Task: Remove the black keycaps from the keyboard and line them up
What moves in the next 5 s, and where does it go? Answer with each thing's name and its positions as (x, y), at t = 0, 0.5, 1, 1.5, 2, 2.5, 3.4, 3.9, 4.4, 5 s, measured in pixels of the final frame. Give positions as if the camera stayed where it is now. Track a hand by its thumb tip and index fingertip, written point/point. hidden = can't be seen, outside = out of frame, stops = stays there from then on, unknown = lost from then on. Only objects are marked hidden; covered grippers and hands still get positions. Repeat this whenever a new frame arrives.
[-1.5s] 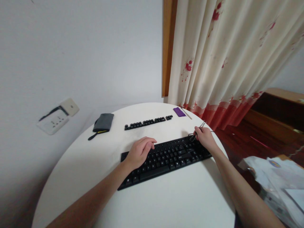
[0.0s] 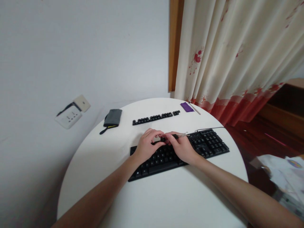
wire keycap puller with black handle: (175, 136) (177, 135) (175, 137) (173, 136) (186, 114) (184, 111) (183, 111) (183, 111) (197, 107) (189, 104)
black keycap: (162, 139) (165, 141) (163, 140) (165, 137) (182, 116) (180, 113) stops
left hand: (165, 141)/(164, 136) (166, 142)/(166, 141) (167, 145)/(164, 139) (166, 144)/(163, 137) (158, 138)/(163, 137) (157, 139)/(164, 140) (159, 139)/(165, 141) stops
right hand: (167, 135)/(162, 138) (169, 132)/(165, 136) (171, 137)/(165, 137) (167, 140)/(166, 139) (184, 118)/(184, 117) (182, 116)/(183, 115) (182, 115)/(182, 114) (182, 114)/(182, 114) (193, 109)/(198, 109) (187, 107)/(190, 107)

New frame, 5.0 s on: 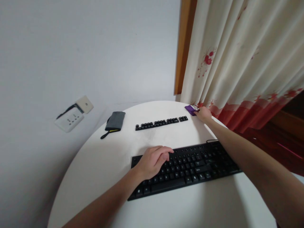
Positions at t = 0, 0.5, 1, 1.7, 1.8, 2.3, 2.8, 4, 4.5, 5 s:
wire keycap puller with black handle: (198, 110) (205, 108) (239, 125) (228, 141) (227, 141) (232, 135) (184, 140) (183, 144) (178, 150) (179, 148)
left hand: (167, 153)/(173, 153) (166, 153)/(172, 153) (168, 152)/(173, 154) (168, 152)/(173, 155) (168, 151)/(172, 155) (169, 153)/(173, 157) (169, 151)/(169, 141) (169, 150)/(167, 146) stops
right hand: (195, 112)/(198, 112) (201, 109)/(203, 111) (239, 118)/(229, 119) (221, 139)/(220, 143) (219, 140)/(217, 145) (224, 133)/(222, 138) (176, 138)/(173, 142) (180, 143)/(174, 144) (171, 154)/(170, 152) (173, 151)/(172, 150)

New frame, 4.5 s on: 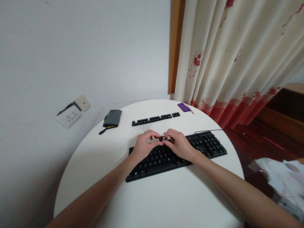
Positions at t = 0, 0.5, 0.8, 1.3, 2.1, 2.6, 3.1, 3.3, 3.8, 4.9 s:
wire keycap puller with black handle: (169, 138) (170, 137) (184, 121) (188, 116) (187, 113) (185, 112) (186, 112) (186, 111) (219, 112) (215, 125)
black keycap: (161, 138) (163, 137) (179, 123) (184, 119) (183, 114) stops
left hand: (164, 141)/(159, 138) (163, 141)/(160, 137) (160, 139)/(161, 143) (159, 138)/(162, 144) stops
right hand: (163, 141)/(161, 140) (165, 139)/(164, 139) (179, 125)/(181, 124) (186, 121)/(186, 118) (185, 116)/(186, 116) (183, 115)/(184, 115) (183, 116)/(184, 115) (184, 114)/(185, 114) (213, 109)/(209, 112) (209, 123)/(208, 129)

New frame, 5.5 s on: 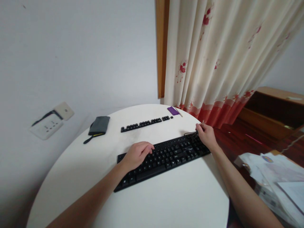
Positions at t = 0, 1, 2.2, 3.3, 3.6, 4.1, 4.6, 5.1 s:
wire keycap puller with black handle: (201, 127) (203, 128) (161, 140) (159, 144) (164, 132) (180, 116) (178, 115) (177, 115)
black keycap: hidden hidden (151, 144) (152, 144) (158, 136) (177, 118) stops
left hand: (151, 145)/(153, 150) (151, 146)/(154, 150) (150, 146)/(153, 144) (151, 145)/(151, 144) (147, 141)/(151, 143) (152, 146)/(152, 152) stops
right hand: (196, 124)/(196, 131) (198, 124)/(197, 131) (153, 143)/(153, 144) (153, 149)/(153, 145) (159, 138)/(161, 135) (178, 120)/(178, 118) (176, 118)/(175, 116) (176, 118)/(177, 118)

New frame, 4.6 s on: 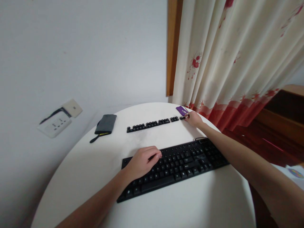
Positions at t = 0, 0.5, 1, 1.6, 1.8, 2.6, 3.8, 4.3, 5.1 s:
wire keycap puller with black handle: (188, 116) (187, 115) (187, 115) (187, 116) (186, 116) (185, 115) (184, 115) (186, 110) (181, 115)

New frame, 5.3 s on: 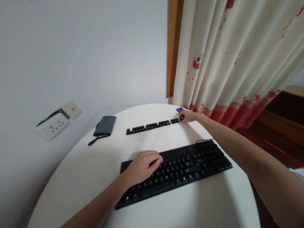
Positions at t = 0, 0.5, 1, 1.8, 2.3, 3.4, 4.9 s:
wire keycap puller with black handle: (181, 117) (194, 102) (223, 115) (225, 135) (218, 142) (172, 153) (175, 150)
left hand: (161, 160)/(162, 166) (161, 159)/(161, 165) (161, 159)/(161, 164) (161, 158)/(161, 163) (162, 159)/(162, 165) (159, 155)/(162, 150) (161, 157)/(163, 155)
right hand: (184, 122)/(180, 120) (188, 104)/(187, 106) (216, 113)/(211, 118) (217, 133)/(216, 137) (210, 139)/(210, 143) (163, 151)/(160, 157) (166, 147)/(161, 150)

